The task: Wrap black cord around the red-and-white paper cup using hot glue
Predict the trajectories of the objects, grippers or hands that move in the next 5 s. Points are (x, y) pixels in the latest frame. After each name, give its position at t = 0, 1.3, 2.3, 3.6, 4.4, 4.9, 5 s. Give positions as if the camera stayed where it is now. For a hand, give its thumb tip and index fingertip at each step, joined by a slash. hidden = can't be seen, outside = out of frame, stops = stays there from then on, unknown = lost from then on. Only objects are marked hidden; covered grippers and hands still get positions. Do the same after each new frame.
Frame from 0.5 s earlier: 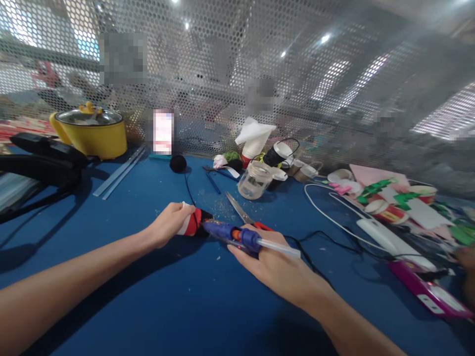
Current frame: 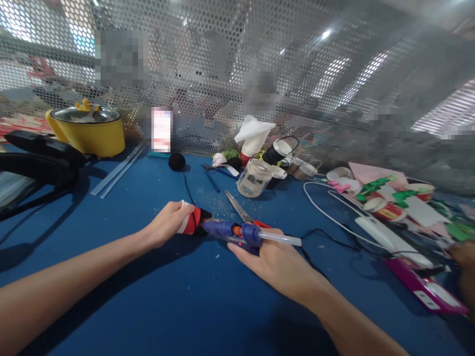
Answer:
blue hot glue gun: (234, 232) (237, 232) (242, 226) (240, 230) (235, 238) (243, 225) (244, 223)
left hand: (195, 207)/(192, 218) (196, 208)/(193, 222) (197, 210)/(188, 226) (197, 209)/(193, 224) (195, 208)/(194, 219) (197, 211)/(187, 226) (198, 212)/(185, 227)
right hand: (234, 243)/(236, 246) (236, 243)/(239, 245) (239, 236)/(241, 241) (237, 241)/(239, 242) (234, 246)/(242, 252) (240, 236)/(242, 238) (240, 234)/(241, 237)

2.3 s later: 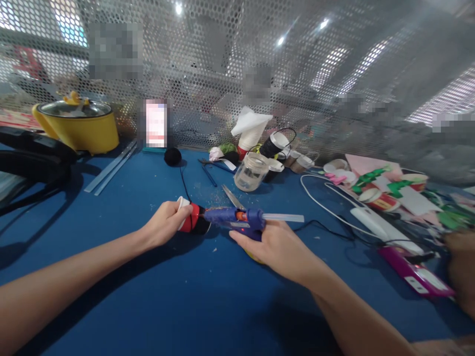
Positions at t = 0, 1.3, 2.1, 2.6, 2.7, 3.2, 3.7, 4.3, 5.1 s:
blue hot glue gun: (237, 220) (235, 224) (230, 232) (238, 219) (239, 217) stops
left hand: (193, 206)/(183, 221) (193, 204)/(189, 219) (191, 203)/(190, 214) (193, 206)/(183, 221) (193, 207)/(181, 223) (194, 210)/(181, 225) (194, 214)/(182, 228) (193, 208)/(181, 223) (192, 210)/(181, 224)
right hand: (234, 230)/(237, 234) (233, 234)/(235, 235) (230, 240)/(237, 246) (235, 229)/(238, 232) (235, 227)/(237, 231) (236, 226)/(249, 239) (236, 224)/(250, 239) (238, 229)/(244, 240) (237, 228)/(248, 241)

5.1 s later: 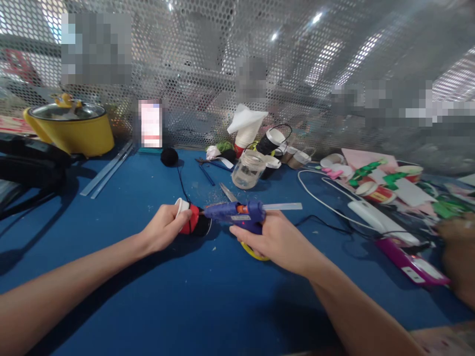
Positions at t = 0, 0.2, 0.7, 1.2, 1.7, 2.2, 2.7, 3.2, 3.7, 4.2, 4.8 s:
red-and-white paper cup: (193, 220) (195, 221) (195, 221) (193, 218) (192, 219) (196, 222) (201, 228) (198, 228) (203, 230) stops
blue hot glue gun: (237, 214) (238, 210) (239, 206) (259, 180) (262, 156) stops
black cord: (182, 184) (182, 184) (182, 184) (182, 184) (182, 184) (182, 184) (194, 184) (213, 193) (208, 187) (202, 189) (198, 192)
left hand: (190, 210)/(179, 225) (191, 214)/(179, 229) (191, 214)/(179, 228) (189, 208)/(179, 221) (189, 209)/(177, 222) (193, 216)/(182, 230) (198, 224)/(188, 240) (199, 212)/(194, 224) (200, 221)/(191, 239) (199, 226)/(188, 243) (197, 227)/(183, 246)
right hand: (235, 227)/(247, 240) (235, 224)/(248, 236) (236, 221)/(243, 235) (254, 193)/(259, 198) (260, 149)/(258, 160) (237, 169)/(231, 184) (200, 201)/(199, 203) (216, 184)/(216, 191) (210, 190)/(213, 198) (205, 197)/(207, 206) (200, 205)/(203, 212)

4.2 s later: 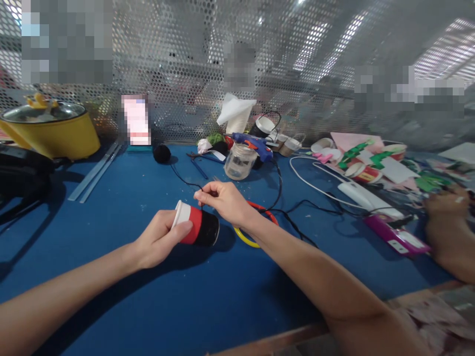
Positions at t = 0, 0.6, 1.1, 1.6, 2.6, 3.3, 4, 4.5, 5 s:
red-and-white paper cup: (197, 225) (196, 226) (189, 217) (186, 209) (184, 215) stops
blue hot glue gun: (254, 144) (254, 144) (254, 144) (254, 144) (254, 144) (259, 129) (228, 209) (224, 217) (220, 225)
black cord: (194, 185) (189, 188) (188, 187) (169, 181) stops
left hand: (191, 222)/(182, 240) (189, 223)/(177, 243) (183, 206)/(182, 219) (181, 198)/(184, 211) (187, 205)/(171, 220) (185, 207)/(173, 221) (183, 202)/(176, 217) stops
right hand: (196, 193)/(199, 201) (192, 201)/(196, 207) (200, 184)/(197, 200) (198, 216)/(196, 199) (271, 121)/(271, 137) (256, 141)/(257, 147) (222, 223)/(227, 230) (219, 230)/(226, 239) (220, 233)/(227, 236)

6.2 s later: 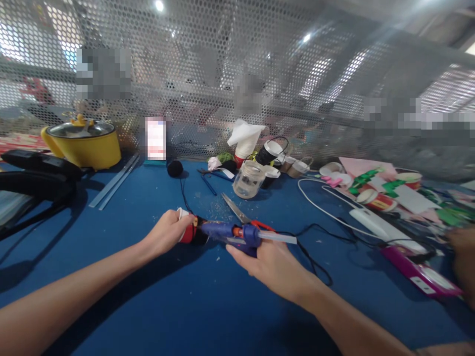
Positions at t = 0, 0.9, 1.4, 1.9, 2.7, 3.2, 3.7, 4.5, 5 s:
blue hot glue gun: (234, 234) (238, 228) (236, 223) (237, 224) (234, 243) (252, 192) (263, 161) (265, 165) (265, 165)
black cord: (183, 194) (183, 194) (183, 194) (183, 194) (183, 194) (183, 194) (183, 194) (190, 197) (208, 190)
left hand: (195, 216)/(184, 229) (198, 220)/(183, 232) (197, 221)/(182, 232) (197, 221)/(182, 232) (197, 220)/(186, 232) (195, 217)/(185, 230) (194, 216)/(183, 229) (198, 227)/(186, 240) (198, 218)/(200, 228)
right hand: (232, 244)/(239, 255) (235, 240)/(249, 257) (233, 234)/(246, 251) (234, 236)/(249, 254) (234, 252)/(242, 258) unknown

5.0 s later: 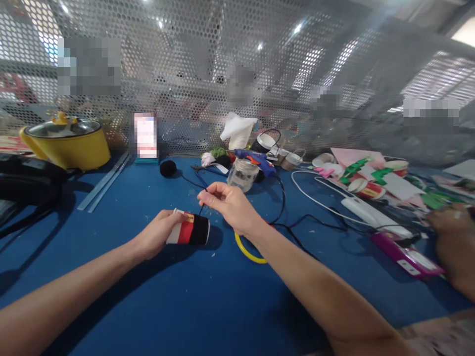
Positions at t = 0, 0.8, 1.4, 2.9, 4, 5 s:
red-and-white paper cup: (189, 229) (196, 232) (196, 233) (184, 216) (191, 229) (188, 229)
black cord: (199, 187) (195, 192) (190, 194) (182, 194) stops
left hand: (190, 216)/(193, 226) (194, 226)/(188, 241) (193, 228)/(183, 245) (181, 207)/(185, 217) (196, 214)/(194, 228) (190, 216)/(179, 232)
right hand: (200, 195)/(202, 200) (198, 198)/(203, 206) (195, 205)/(201, 212) (212, 216)/(210, 230) (205, 241)/(205, 216) (255, 155)/(258, 160)

